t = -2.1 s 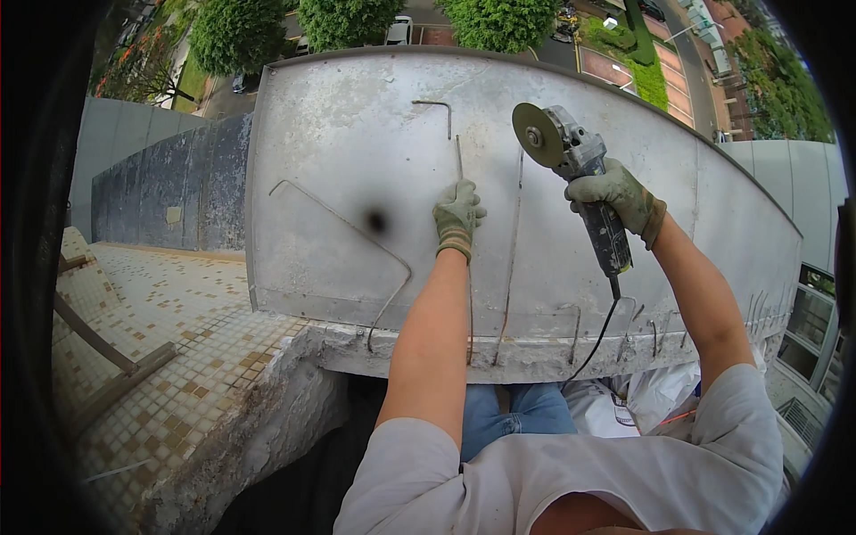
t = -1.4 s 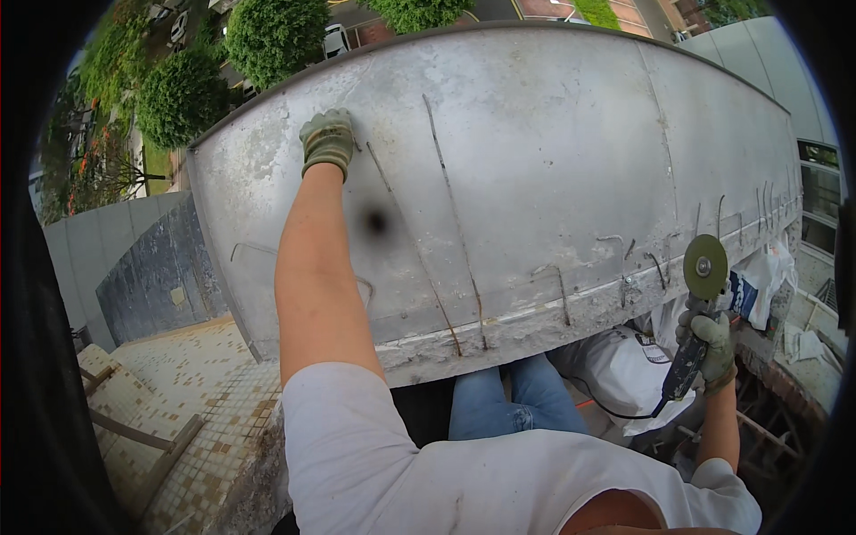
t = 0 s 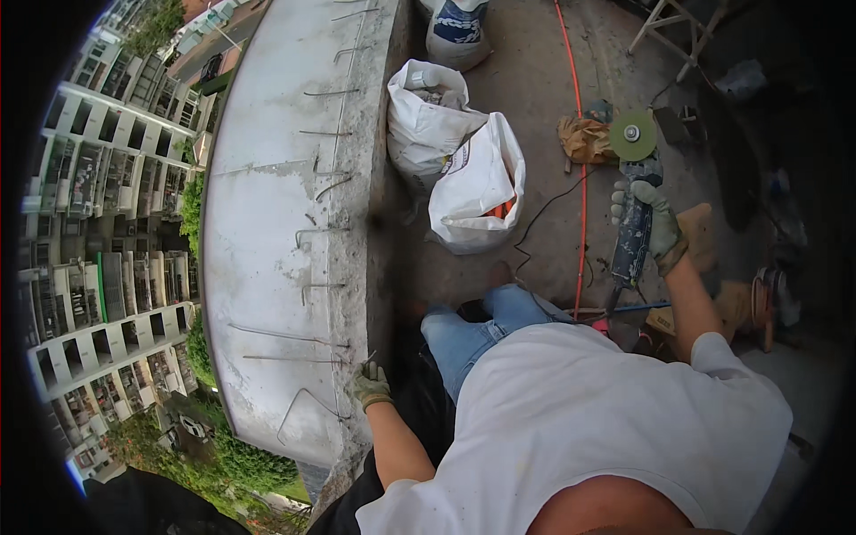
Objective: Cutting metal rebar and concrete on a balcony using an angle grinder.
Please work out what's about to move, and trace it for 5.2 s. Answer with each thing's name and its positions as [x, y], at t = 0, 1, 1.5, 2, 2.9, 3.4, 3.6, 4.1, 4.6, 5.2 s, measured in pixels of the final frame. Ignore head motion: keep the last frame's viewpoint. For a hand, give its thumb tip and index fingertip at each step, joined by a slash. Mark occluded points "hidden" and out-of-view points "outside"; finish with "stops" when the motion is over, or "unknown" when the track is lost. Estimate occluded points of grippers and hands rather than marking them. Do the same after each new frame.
angle grinder with green disc: [635, 201] [706, 328] [753, 250] [733, 153] outside outside outside outside outside outside
short L-shaped rebar piece: [370, 357] [494, 172] hidden hidden hidden hidden hidden hidden hidden hidden
black power cord: [588, 318] [580, 176] [637, 229] [656, 159] outside outside outside outside outside outside
left hand: [355, 363]/[360, 359] [474, 178]/[476, 176] [470, 191]/[454, 191] [418, 203]/[413, 204] [472, 50]/[468, 52] [492, 15]/[493, 17] outside outside outside outside
right hand: [639, 188]/[622, 185] [720, 316]/[711, 311] [758, 243]/[751, 240] [744, 147]/[735, 144] outside outside outside outside outside outside

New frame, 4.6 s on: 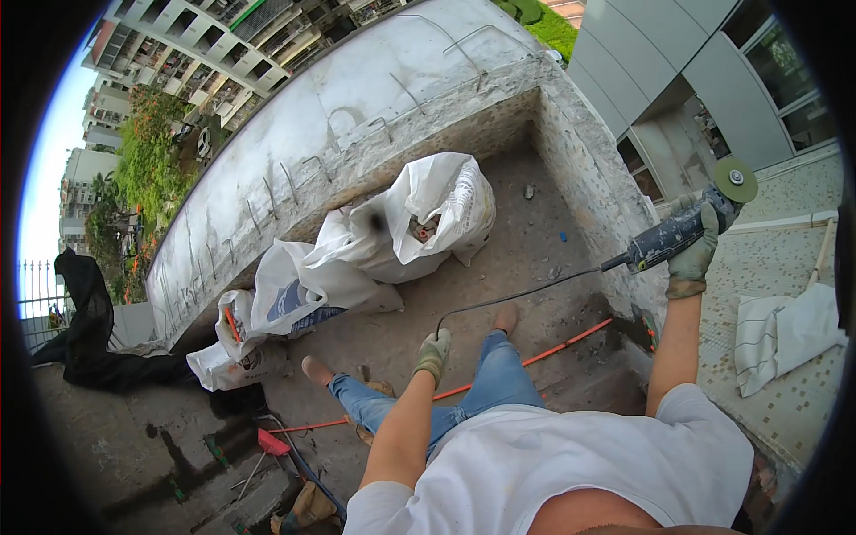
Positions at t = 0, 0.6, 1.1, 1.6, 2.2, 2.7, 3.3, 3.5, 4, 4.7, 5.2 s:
angle grinder with green disc: [685, 225] [678, 219] [617, 95] [547, 19] [457, 6] [438, 21] [430, 28] stops
black power cord: [508, 297] [475, 287] [400, 222] [423, 154] [437, 68] [429, 66] [420, 70] stops
left hand: [441, 331]/[440, 339] [367, 252]/[368, 251] [313, 180]/[320, 181] [381, 204]/[379, 208] [432, 53]/[431, 57] [437, 33]/[442, 31] [434, 41]/[443, 40] [432, 43]/[441, 42] [431, 43]/[442, 45] [425, 33]/[438, 39] [427, 46]/[436, 47]
right hand: [705, 204]/[689, 194] [699, 196]/[683, 189] [636, 56]/[617, 61] outside/[540, 0] outside/[451, 1] [431, 10]/[430, 17] [422, 17]/[424, 24] stops

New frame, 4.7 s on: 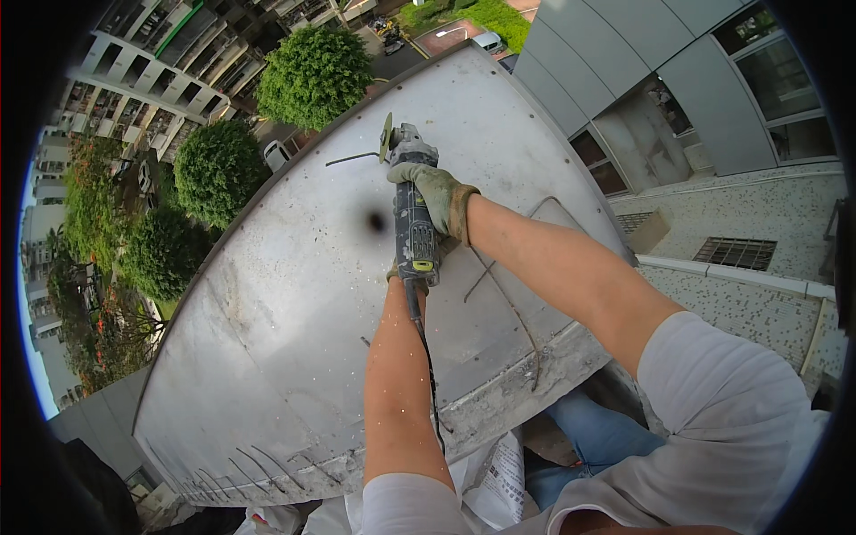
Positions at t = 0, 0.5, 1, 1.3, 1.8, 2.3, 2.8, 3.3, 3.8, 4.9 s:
angle grinder with green disc: [413, 203] [419, 209] [402, 214] [436, 179] [405, 200] [389, 216] [390, 213] [387, 213] stops
black power cord: [432, 381] [434, 374] [427, 392] [424, 379] [386, 402] [368, 391] [370, 383] [366, 374] stops
left hand: [404, 198]/[429, 197] [406, 206]/[420, 198] [412, 200]/[422, 194] [429, 210]/[433, 197] [466, 277]/[459, 260] [443, 208]/[444, 202] [440, 208]/[443, 201] [437, 208]/[443, 201] [437, 209]/[441, 204] [430, 211]/[439, 204]
right hand: [391, 179]/[398, 193] [394, 178]/[398, 191] [386, 181]/[392, 191] [412, 145]/[417, 154] [398, 159]/[406, 166] [376, 194]/[399, 207] [378, 185]/[406, 196] [377, 203]/[386, 209] [386, 189]/[379, 204] [382, 201]/[383, 217]

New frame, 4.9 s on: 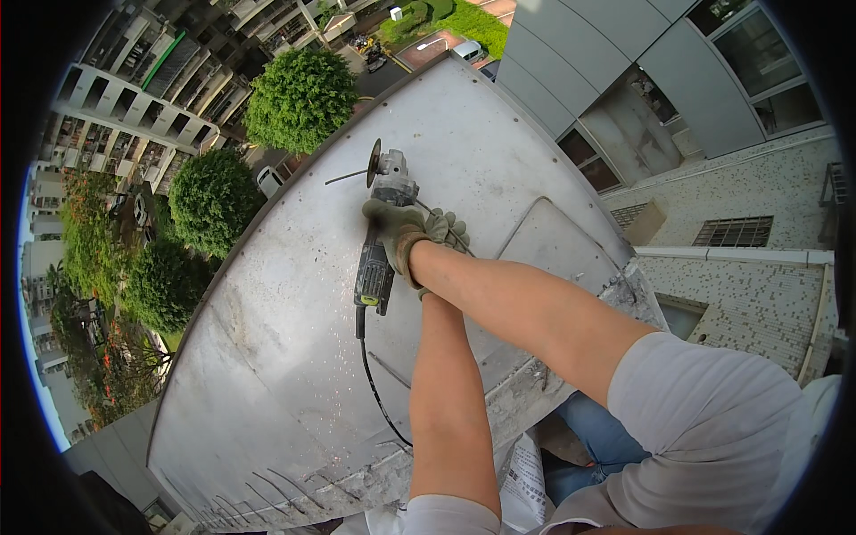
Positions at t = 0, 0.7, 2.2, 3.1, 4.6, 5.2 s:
angle grinder with green disc: [383, 230] [385, 227] [630, 339] outside outside outside
black power cord: [373, 391] [376, 389] [486, 477] outside outside outside
left hand: [428, 220]/[437, 212] [437, 217]/[438, 212] [582, 489]/[579, 481] outside outside outside
right hand: [379, 214]/[381, 230] [403, 244]/[437, 222] [641, 296]/[628, 299] outside/[580, 530] outside outside

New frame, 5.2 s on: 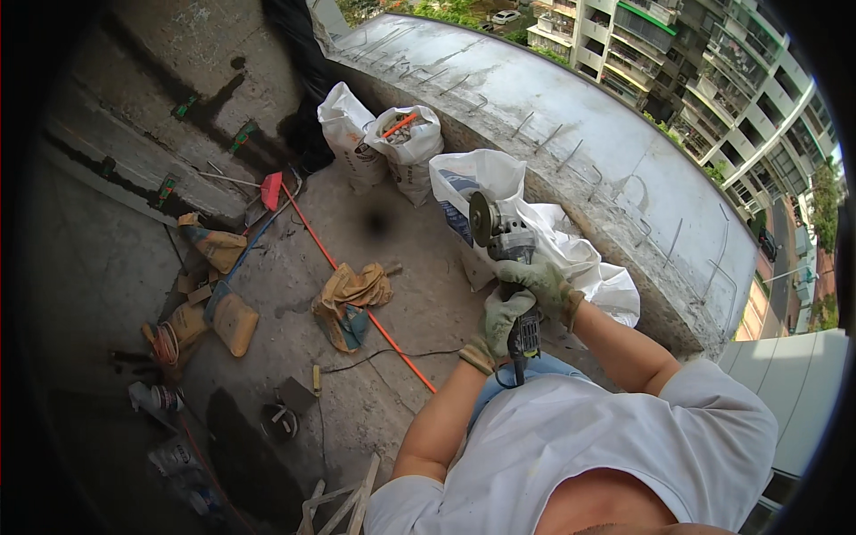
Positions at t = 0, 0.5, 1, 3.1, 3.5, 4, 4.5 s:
angle grinder with green disc: [515, 278] [371, 358] [365, 472] [249, 438] [227, 389] [226, 336] [235, 336]
black power cord: [428, 353] [479, 368] [497, 337] [153, 338] [205, 307] [242, 307] [268, 309]
left hand: [532, 297]/[534, 288] [351, 353]/[374, 336] [340, 475]/[349, 461] [241, 447]/[244, 441] [222, 392]/[228, 388] [230, 325]/[233, 333] [234, 340]/[237, 349]
right hand: [503, 268]/[501, 271] [499, 376]/[486, 365] [543, 237]/[535, 231] [82, 291]/[85, 299] [178, 290]/[175, 287] [280, 254]/[283, 255] [266, 280]/[269, 284]

